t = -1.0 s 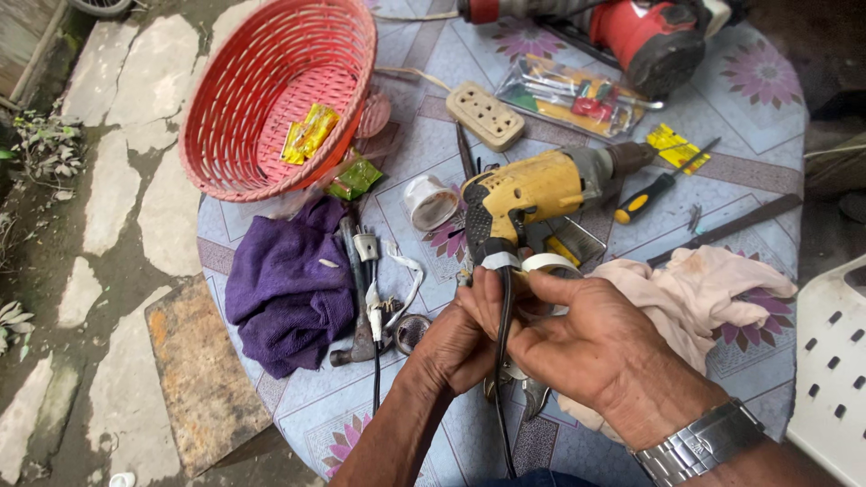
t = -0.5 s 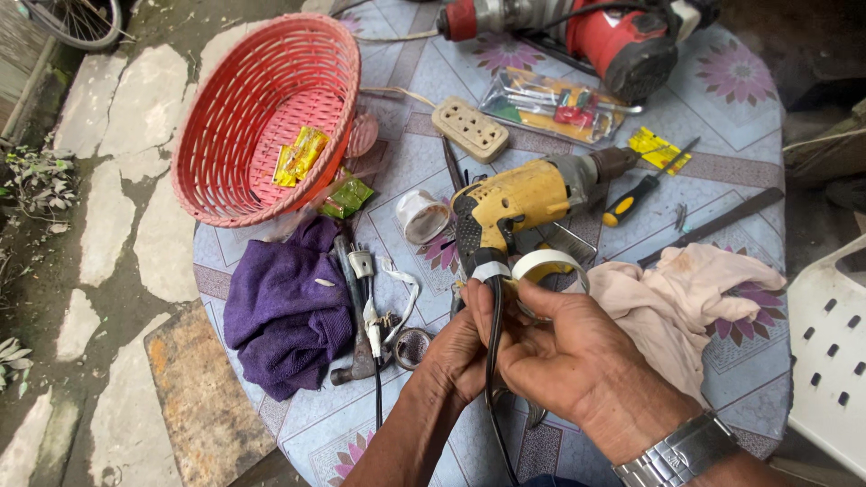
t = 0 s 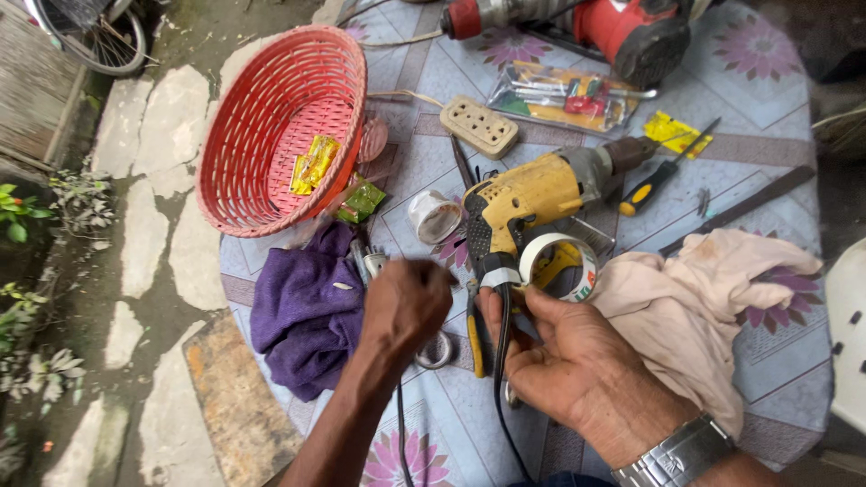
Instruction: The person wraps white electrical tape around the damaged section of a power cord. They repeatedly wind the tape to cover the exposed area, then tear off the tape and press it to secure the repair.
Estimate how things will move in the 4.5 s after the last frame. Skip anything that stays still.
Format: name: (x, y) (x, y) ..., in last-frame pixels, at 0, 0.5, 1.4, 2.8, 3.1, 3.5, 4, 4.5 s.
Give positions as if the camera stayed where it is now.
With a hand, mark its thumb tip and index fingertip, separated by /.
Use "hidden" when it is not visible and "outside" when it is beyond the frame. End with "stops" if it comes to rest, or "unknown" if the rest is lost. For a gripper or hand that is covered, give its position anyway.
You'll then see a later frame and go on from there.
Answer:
roll of white tape: (559, 268) (547, 276) (534, 260) hidden hidden hidden hidden (457, 311)
yellow electric drill with black power cord: (526, 202) (527, 175) (547, 186) (517, 199) (516, 199) (519, 199) (516, 198) (513, 204)
left hand: (446, 267)/(454, 286) (597, 246)/(560, 231) (565, 227)/(547, 236) (472, 281)/(450, 270) (464, 281)/(455, 279) (470, 283)/(457, 283) (473, 279)/(462, 282) (459, 286)/(455, 309)
right hand: (529, 285)/(503, 290) (512, 286)/(508, 291) (519, 287)/(505, 289) (510, 272)/(496, 280) (501, 261)/(491, 271) (506, 262)/(497, 268) (491, 267)/(494, 266) (519, 264)/(508, 266)

